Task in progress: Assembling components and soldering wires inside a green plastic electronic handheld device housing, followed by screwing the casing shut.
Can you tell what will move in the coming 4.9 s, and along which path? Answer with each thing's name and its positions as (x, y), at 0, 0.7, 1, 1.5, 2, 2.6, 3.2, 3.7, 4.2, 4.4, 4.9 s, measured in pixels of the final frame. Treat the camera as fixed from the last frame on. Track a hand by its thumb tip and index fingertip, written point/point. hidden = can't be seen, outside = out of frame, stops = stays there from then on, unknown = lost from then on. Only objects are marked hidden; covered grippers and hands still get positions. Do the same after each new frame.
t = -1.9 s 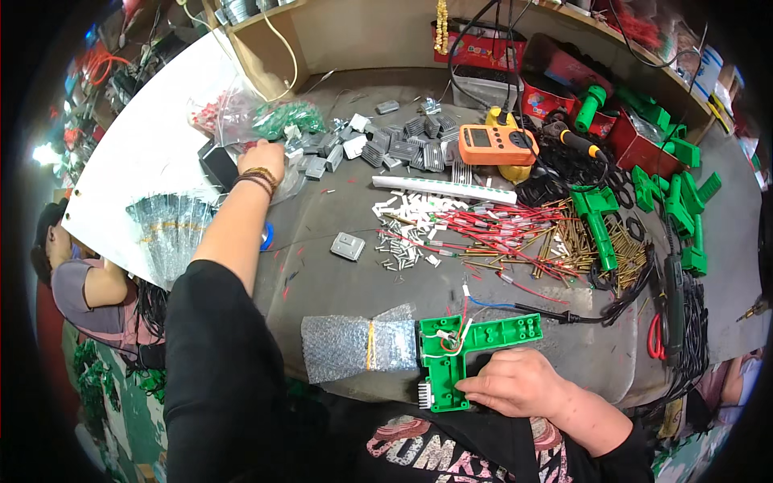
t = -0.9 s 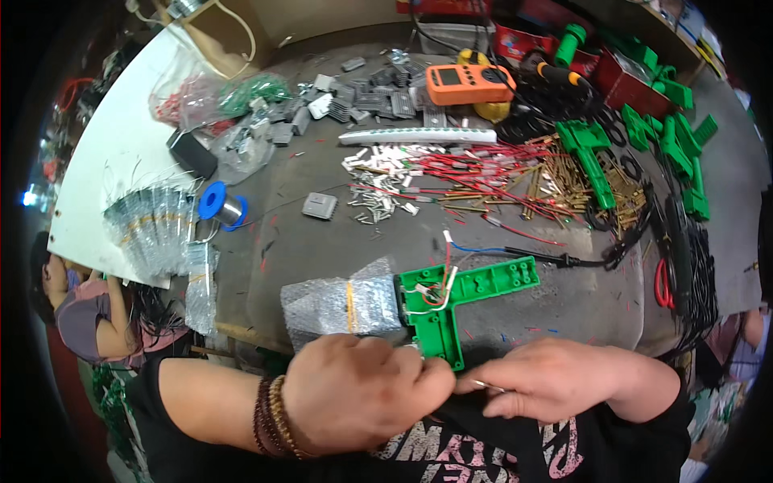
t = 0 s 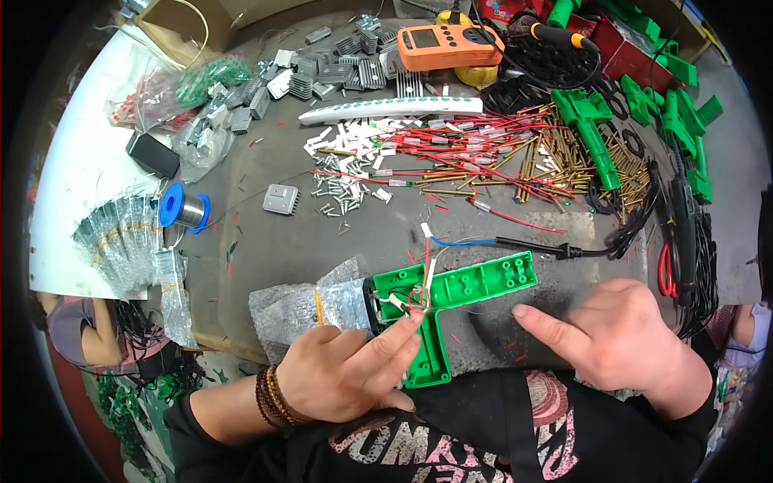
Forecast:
green plastic device housing: (432, 293) (431, 297) (431, 296) (434, 295) (430, 292) (426, 293) (434, 283) (442, 279) (439, 281) (441, 280) (432, 282)
white ceramic and metal thermostat: hidden (598, 280) (583, 286) (560, 296) (563, 300) hidden hidden (481, 336) (428, 354) stops
left hand: (408, 396)/(412, 344) (413, 399)/(405, 349) (412, 401)/(406, 346) (410, 397)/(406, 352) (381, 342)/(386, 309) (374, 325)/(395, 310) (408, 322)/(399, 299) (420, 371)/(401, 353) (414, 363)/(396, 344) (411, 369)/(395, 350) (389, 350)/(392, 334)
right hand: (569, 347)/(525, 312) (536, 347)/(485, 321) (501, 344)/(457, 318) (459, 340)/(422, 310) (448, 330)/(432, 308) (494, 363)/(480, 340) (468, 373)/(451, 342) (473, 375)/(481, 319) (437, 373)/(412, 321) (450, 372)/(421, 335) (444, 373)/(422, 340)

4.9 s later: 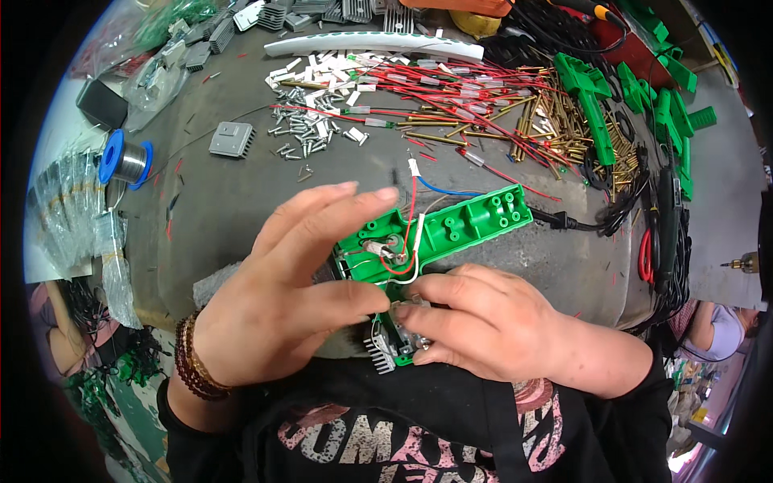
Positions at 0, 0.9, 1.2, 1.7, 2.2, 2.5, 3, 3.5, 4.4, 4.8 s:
white ceramic and metal thermostat: (409, 326) (413, 308) (414, 316) (412, 315) (407, 325) stops
black and yellow soldering iron: (577, 5) (577, 5) (577, 5) (577, 5) (577, 5) (577, 5) (626, 10) (619, 211) (611, 221) (612, 227)
solder wire strand: (213, 130) (213, 130) (213, 130) (213, 130) (213, 130) (200, 167) (184, 241) (186, 235) (195, 238) (196, 234)
left hand: (362, 327)/(368, 307) (377, 329)/(368, 313) (391, 336)/(357, 301) (340, 328)/(323, 242) (321, 156)/(327, 123) (414, 52)/(402, 43) (328, 322)/(328, 309) (358, 313)/(346, 302) (359, 314)/(364, 304) (359, 310)/(368, 296)
right hand: (427, 354)/(404, 315) (420, 342)/(416, 321) (422, 347)/(414, 321) (433, 338)/(416, 320) (485, 323)/(483, 283) (627, 100)/(618, 74) (663, 34)/(659, 16) (690, 167)/(660, 138) (712, 202)/(668, 138) (715, 209)/(672, 142)

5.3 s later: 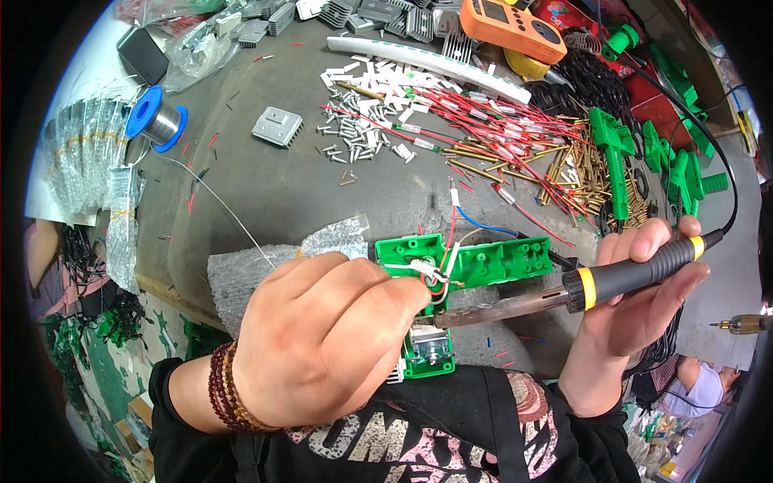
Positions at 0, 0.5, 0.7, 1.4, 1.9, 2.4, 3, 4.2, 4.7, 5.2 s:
left hand: (389, 323)/(407, 299) (341, 371)/(349, 325) (421, 281)/(419, 247) (414, 309)/(420, 279) (407, 305)/(425, 282) (402, 309)/(427, 286) (400, 305)/(429, 285) unknown
right hand: (712, 275)/(686, 208) (711, 273)/(685, 207) (705, 269)/(679, 205) (709, 277)/(686, 209) (708, 282)/(688, 212) (706, 278)/(687, 214) (702, 284)/(687, 206) (685, 291)/(698, 208) (687, 292)/(697, 208) (693, 286)/(698, 208)

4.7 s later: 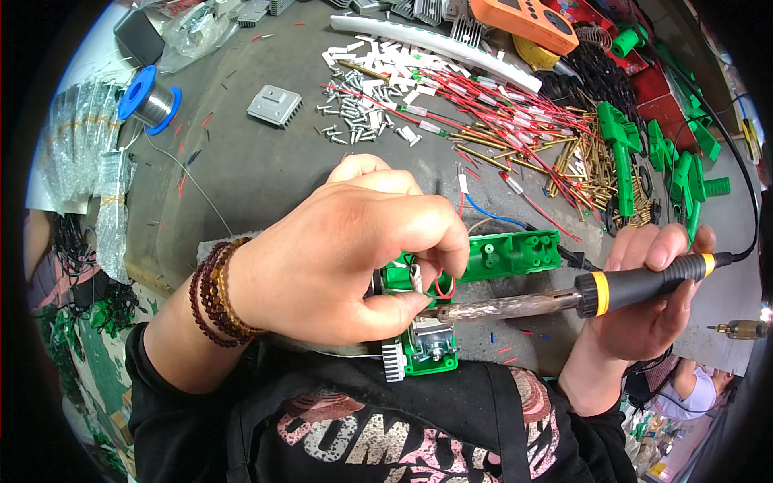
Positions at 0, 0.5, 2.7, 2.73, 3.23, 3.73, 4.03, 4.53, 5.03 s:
black and yellow soldering iron: (633, 286) (640, 283) (640, 257) (640, 258) (640, 259) (633, 256) (628, 257) (621, 253) (618, 250)
solder wire strand: (209, 200) (209, 200) (209, 200) (209, 200) (209, 200) (209, 200) (209, 200) (186, 197) (214, 200)
right hand: (697, 294)/(710, 210) (702, 289)/(710, 210) (689, 254)/(685, 189) (689, 254)/(685, 188) (690, 255)/(692, 187) (685, 253)/(682, 191) (685, 247)/(684, 184) (681, 243)/(678, 184) (674, 239)/(669, 180)

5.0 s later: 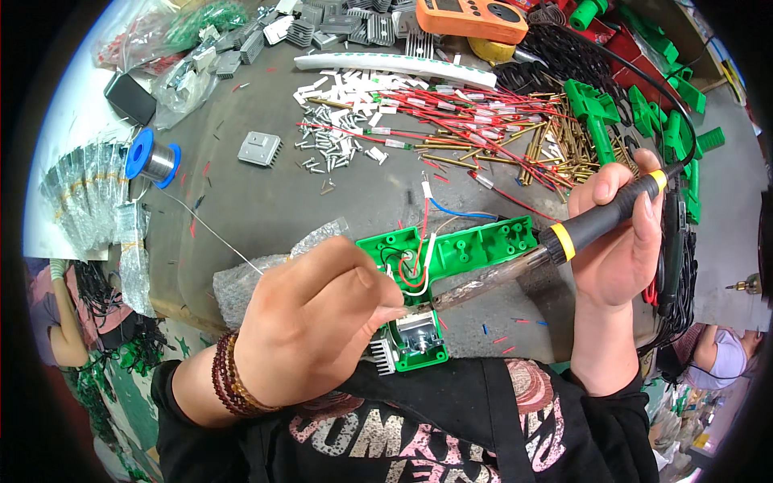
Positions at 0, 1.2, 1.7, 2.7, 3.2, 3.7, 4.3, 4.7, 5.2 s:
black and yellow soldering iron: (594, 225) (593, 221) (590, 221) (596, 231) (594, 230) (695, 153) (585, 28) stops
solder wire strand: (217, 235) (232, 229) (225, 203) (235, 204) (244, 209) (276, 214) (241, 211) (249, 207) (254, 208)
black power cord with blue and brown leads: (535, 231) (535, 231) (528, 223) (549, 227) (540, 232) (559, 230) (556, 232) stops
left hand: (382, 312)/(381, 301) (387, 312)/(396, 297) (443, 194)/(432, 193) (392, 286)/(388, 272) (392, 294)/(402, 282) (401, 296)/(409, 285) stops
right hand: (652, 201)/(637, 141) (656, 202)/(637, 136) (650, 203)/(631, 141) (662, 218)/(645, 142) (662, 220)/(648, 147) (736, 189)/(731, 152) (641, 95)/(658, 69) (445, 345)/(428, 339) (439, 349)/(424, 345)

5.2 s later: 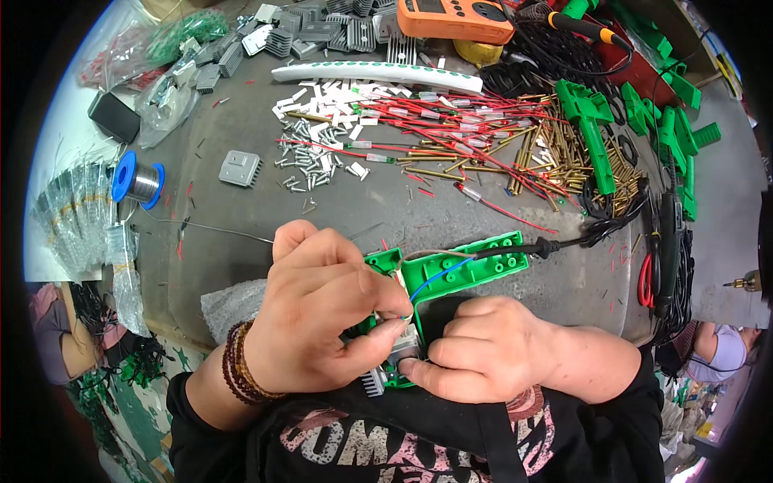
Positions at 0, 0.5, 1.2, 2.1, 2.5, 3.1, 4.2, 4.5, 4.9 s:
green plastic device housing: (420, 279) (418, 279) (419, 280) (418, 278) (418, 280) (397, 287) (399, 289) (402, 288) (410, 283)
white ceramic and metal thermostat: (405, 347) (403, 347) (401, 351) (398, 349) (402, 353) (398, 350) (393, 354) (395, 361) (401, 346)
solder wire strand: (236, 233) (233, 232) (235, 233) (208, 228) (221, 231) (252, 234) stops
left hand: (387, 321)/(396, 310) (384, 321)/(393, 312) (384, 332)/(402, 330) (360, 336)/(361, 330) (379, 348)/(372, 344) (388, 397)/(358, 357) (400, 400)/(361, 351) (399, 396)/(389, 349) (383, 373)/(397, 356)
right hand: (429, 367)/(413, 365) (428, 367)/(414, 364) (436, 379)/(419, 373) (434, 377)/(426, 372) (437, 380)/(429, 375) (429, 367)/(412, 357) (418, 367)/(420, 349) (421, 365)/(426, 351) (545, 265)/(554, 233)

